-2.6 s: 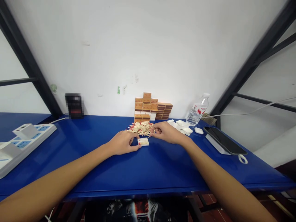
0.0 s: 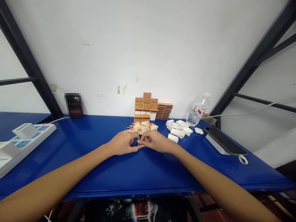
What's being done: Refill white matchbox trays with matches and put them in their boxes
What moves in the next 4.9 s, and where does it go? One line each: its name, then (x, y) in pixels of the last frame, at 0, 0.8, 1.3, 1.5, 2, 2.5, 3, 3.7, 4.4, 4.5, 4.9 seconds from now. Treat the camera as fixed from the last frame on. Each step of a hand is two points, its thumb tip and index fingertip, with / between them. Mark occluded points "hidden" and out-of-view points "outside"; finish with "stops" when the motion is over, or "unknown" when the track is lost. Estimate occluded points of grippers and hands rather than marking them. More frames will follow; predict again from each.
red-tipped wooden match: hidden hidden hidden hidden hidden hidden hidden (149, 131) (143, 140) (143, 140) hidden
right hand: (140, 143)/(144, 146) (143, 143)/(144, 145) (142, 139)/(144, 136) (141, 141)/(145, 139) (141, 141)/(144, 141) (145, 142)/(145, 143) (155, 129)/(155, 131) (149, 132)/(149, 133) (144, 140)/(145, 141) (144, 141)/(145, 141) (149, 138)/(149, 137)

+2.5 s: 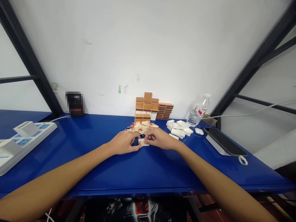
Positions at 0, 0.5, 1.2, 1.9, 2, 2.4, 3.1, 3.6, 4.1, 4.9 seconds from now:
red-tipped wooden match: hidden hidden (149, 131) (144, 139) (144, 139) hidden hidden hidden hidden hidden
red-tipped wooden match: hidden hidden hidden hidden hidden hidden (148, 137) (152, 135) (143, 142) hidden
right hand: (145, 142)/(146, 143) (155, 129)/(155, 131) (149, 131)/(149, 133) (144, 140)/(146, 140) (144, 141)/(146, 141) (149, 138)/(150, 137) (152, 137)/(152, 138) (153, 132)/(155, 135) (145, 141)/(147, 143) (152, 137)/(154, 139)

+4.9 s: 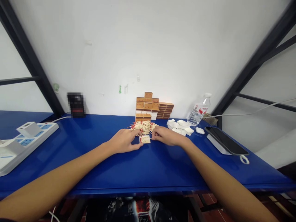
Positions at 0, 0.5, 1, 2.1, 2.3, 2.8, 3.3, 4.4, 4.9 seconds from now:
right hand: (153, 137)/(154, 138) (145, 139)/(147, 142) (146, 140)/(146, 142) (146, 141)/(144, 142) (145, 141)/(144, 143) (146, 144)/(147, 143) (155, 132)/(158, 134) (153, 127)/(150, 126) (145, 135)/(146, 136)

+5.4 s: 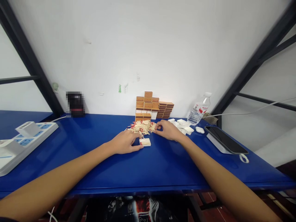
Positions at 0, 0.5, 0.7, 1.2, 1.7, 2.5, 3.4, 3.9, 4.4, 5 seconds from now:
red-tipped wooden match: hidden hidden hidden (151, 141) (151, 141) (151, 142) (150, 143) (150, 135) (143, 137) hidden
right hand: (155, 131)/(156, 131) (156, 132)/(158, 133) (156, 132)/(159, 134) (150, 136)/(152, 139) (148, 138)/(148, 139) (153, 142)/(149, 139) (153, 141)/(153, 142) (149, 131)/(153, 134) (144, 138)/(146, 139) (142, 141)/(144, 142)

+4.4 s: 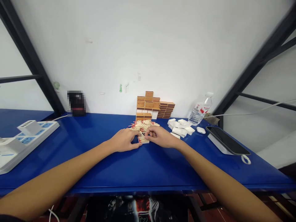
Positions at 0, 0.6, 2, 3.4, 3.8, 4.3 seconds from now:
red-tipped wooden match: hidden hidden hidden hidden (152, 130) (145, 140)
right hand: (145, 138)/(146, 139) (142, 141)/(144, 141) (143, 141)/(149, 142) (157, 130)/(158, 131) (155, 131)/(156, 133) (147, 141)/(147, 142)

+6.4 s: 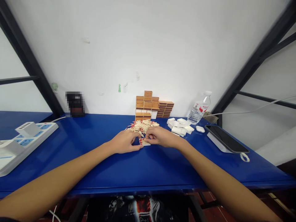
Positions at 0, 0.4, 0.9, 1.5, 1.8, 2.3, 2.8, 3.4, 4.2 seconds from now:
red-tipped wooden match: hidden hidden hidden hidden hidden hidden hidden (153, 126) (149, 131)
right hand: (146, 141)/(149, 142) (145, 139)/(147, 141) (143, 140)/(146, 142) (143, 142)/(145, 142) (145, 142)/(146, 142) (144, 141)/(147, 142) (151, 128)/(153, 131) (155, 126)/(157, 126) (151, 133)/(153, 133)

